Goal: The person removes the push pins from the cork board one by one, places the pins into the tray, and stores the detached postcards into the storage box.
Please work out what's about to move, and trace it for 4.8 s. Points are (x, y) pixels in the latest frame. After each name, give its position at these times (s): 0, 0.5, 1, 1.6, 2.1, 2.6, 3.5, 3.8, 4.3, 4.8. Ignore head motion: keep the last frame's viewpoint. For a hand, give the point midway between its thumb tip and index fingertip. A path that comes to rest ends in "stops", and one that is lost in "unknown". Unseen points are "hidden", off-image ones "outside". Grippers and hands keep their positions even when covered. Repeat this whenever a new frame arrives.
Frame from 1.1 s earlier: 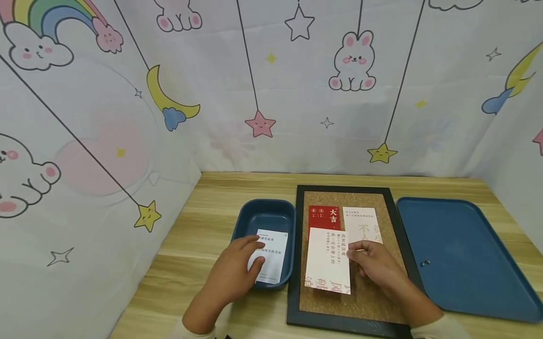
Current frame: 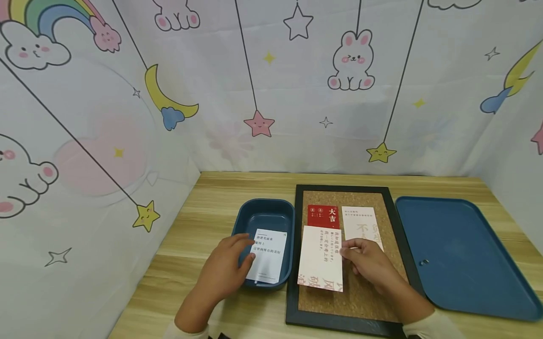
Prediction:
cream postcard with red characters: (322, 258) (319, 258) (318, 258) (317, 259) (315, 260) (313, 259) (307, 258) (305, 257) (303, 256) (300, 256)
left hand: (250, 248) (245, 247) (240, 243) (229, 242) (227, 245) stops
right hand: (335, 247) (333, 247) (332, 248) (331, 248) (329, 248) (328, 248) (321, 246) (320, 246) (317, 246) (314, 245)

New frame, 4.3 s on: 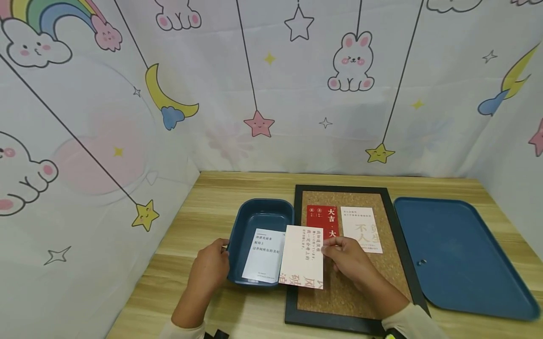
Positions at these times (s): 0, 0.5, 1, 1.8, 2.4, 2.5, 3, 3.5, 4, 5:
cream postcard with red characters: (302, 256) (299, 255) (296, 256) (291, 254) (287, 253) (286, 253) (282, 253) (278, 251) (274, 252) (254, 248)
right hand: (317, 245) (313, 244) (311, 244) (307, 243) (304, 241) (303, 241) (299, 242) (296, 241) (292, 240) (290, 242)

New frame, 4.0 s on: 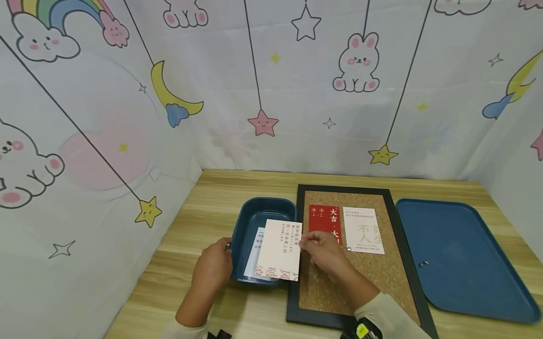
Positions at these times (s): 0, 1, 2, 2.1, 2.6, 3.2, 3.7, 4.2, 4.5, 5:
cream postcard with red characters: (279, 250) (260, 246) stops
left hand: (226, 244) (226, 244) (238, 239) (242, 239) (269, 246) (294, 255) (307, 259) (316, 264) (318, 268) (319, 270)
right hand: (295, 239) (292, 242) (302, 240) (305, 240) (316, 238) (327, 235) (335, 234) (336, 241) (335, 244) (336, 246)

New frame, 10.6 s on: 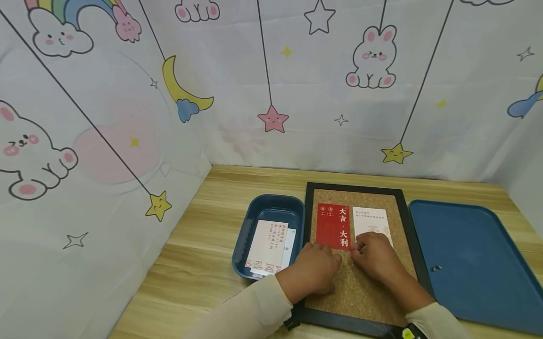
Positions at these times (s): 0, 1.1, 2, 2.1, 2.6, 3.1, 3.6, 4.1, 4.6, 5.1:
small metal push pin: (353, 250) (373, 247) (391, 246) (393, 246) (401, 247) (408, 247) (417, 250) (423, 252) (430, 254) (433, 269)
right hand: (348, 251) (368, 249) (385, 249) (387, 249) (393, 250) (400, 249) (409, 249) (416, 251) (422, 252) (424, 252)

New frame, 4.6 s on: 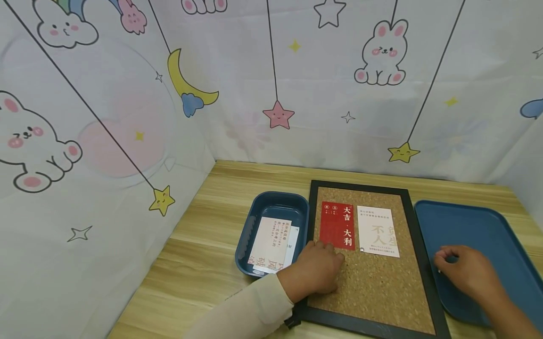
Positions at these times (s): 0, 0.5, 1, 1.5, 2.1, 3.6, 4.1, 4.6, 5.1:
small metal push pin: (436, 256) (438, 271) stops
right hand: (427, 253) (429, 254) (420, 252) (395, 248) (368, 245) (348, 236) (348, 230) (348, 234) (353, 234)

